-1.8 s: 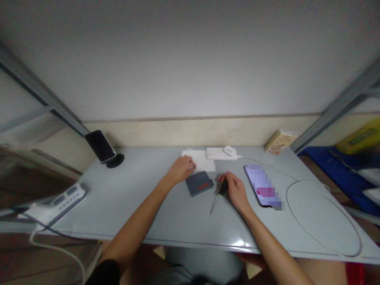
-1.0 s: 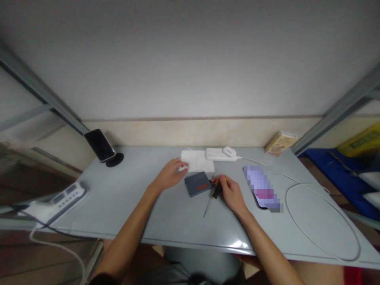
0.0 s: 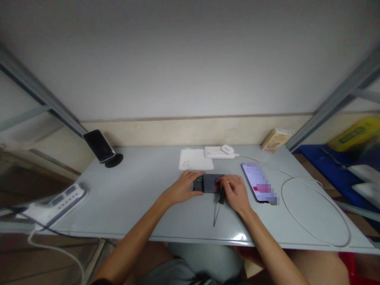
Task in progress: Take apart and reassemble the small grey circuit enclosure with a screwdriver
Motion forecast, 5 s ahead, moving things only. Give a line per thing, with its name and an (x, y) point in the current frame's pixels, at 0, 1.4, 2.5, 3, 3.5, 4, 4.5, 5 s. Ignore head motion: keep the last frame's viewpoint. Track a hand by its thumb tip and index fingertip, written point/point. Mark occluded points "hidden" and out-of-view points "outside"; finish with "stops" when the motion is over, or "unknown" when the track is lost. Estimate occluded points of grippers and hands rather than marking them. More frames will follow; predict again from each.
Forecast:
black and yellow screwdriver: (221, 202) (213, 165) stops
right hand: (221, 176)/(216, 184) (214, 156)/(210, 159) (220, 158)/(216, 154) (223, 157)/(219, 154) (223, 158)/(219, 155) (225, 158)/(219, 159) (218, 164)/(217, 163) (215, 162)/(218, 152)

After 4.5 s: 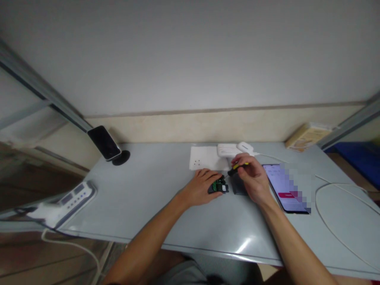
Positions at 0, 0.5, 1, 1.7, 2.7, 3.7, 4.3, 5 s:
right hand: (240, 167)/(238, 165) (236, 165)/(239, 152) (233, 167)/(235, 156) (233, 168)/(236, 156) (232, 168)/(233, 158) stops

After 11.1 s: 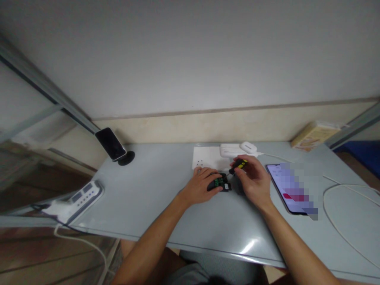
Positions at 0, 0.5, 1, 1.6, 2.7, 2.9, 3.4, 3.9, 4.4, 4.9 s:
black and yellow screwdriver: (235, 167) (234, 168) (235, 167) (235, 168) (236, 167) (236, 169) (238, 168) (238, 170) (238, 172) (242, 177)

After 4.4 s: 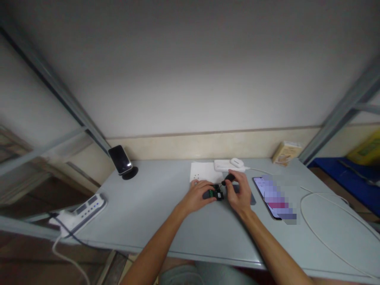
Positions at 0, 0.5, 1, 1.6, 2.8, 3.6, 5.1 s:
black and yellow screwdriver: (227, 180) (230, 186) (233, 187) (234, 188) (223, 177) stops
left hand: (216, 200)/(216, 192) (215, 199)/(215, 193) (214, 198)/(214, 191) (214, 198)/(213, 189) (215, 201)/(216, 187) (216, 199)/(216, 182) (216, 197)/(216, 186)
right hand: (228, 180)/(227, 171) (231, 190)/(234, 180) (234, 191)/(238, 180) (235, 190)/(240, 180) (225, 175)/(223, 166) (226, 178)/(226, 168) (226, 179)/(225, 169)

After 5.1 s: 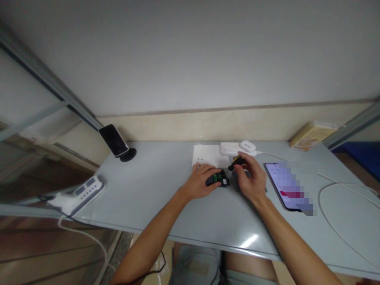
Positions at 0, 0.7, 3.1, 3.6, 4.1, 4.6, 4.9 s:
black and yellow screwdriver: (234, 165) (232, 165) hidden (217, 160) (215, 158) (212, 155) (217, 153)
left hand: (220, 183)/(221, 172) (220, 183)/(220, 173) (203, 169)/(205, 169) (204, 171)/(208, 170) stops

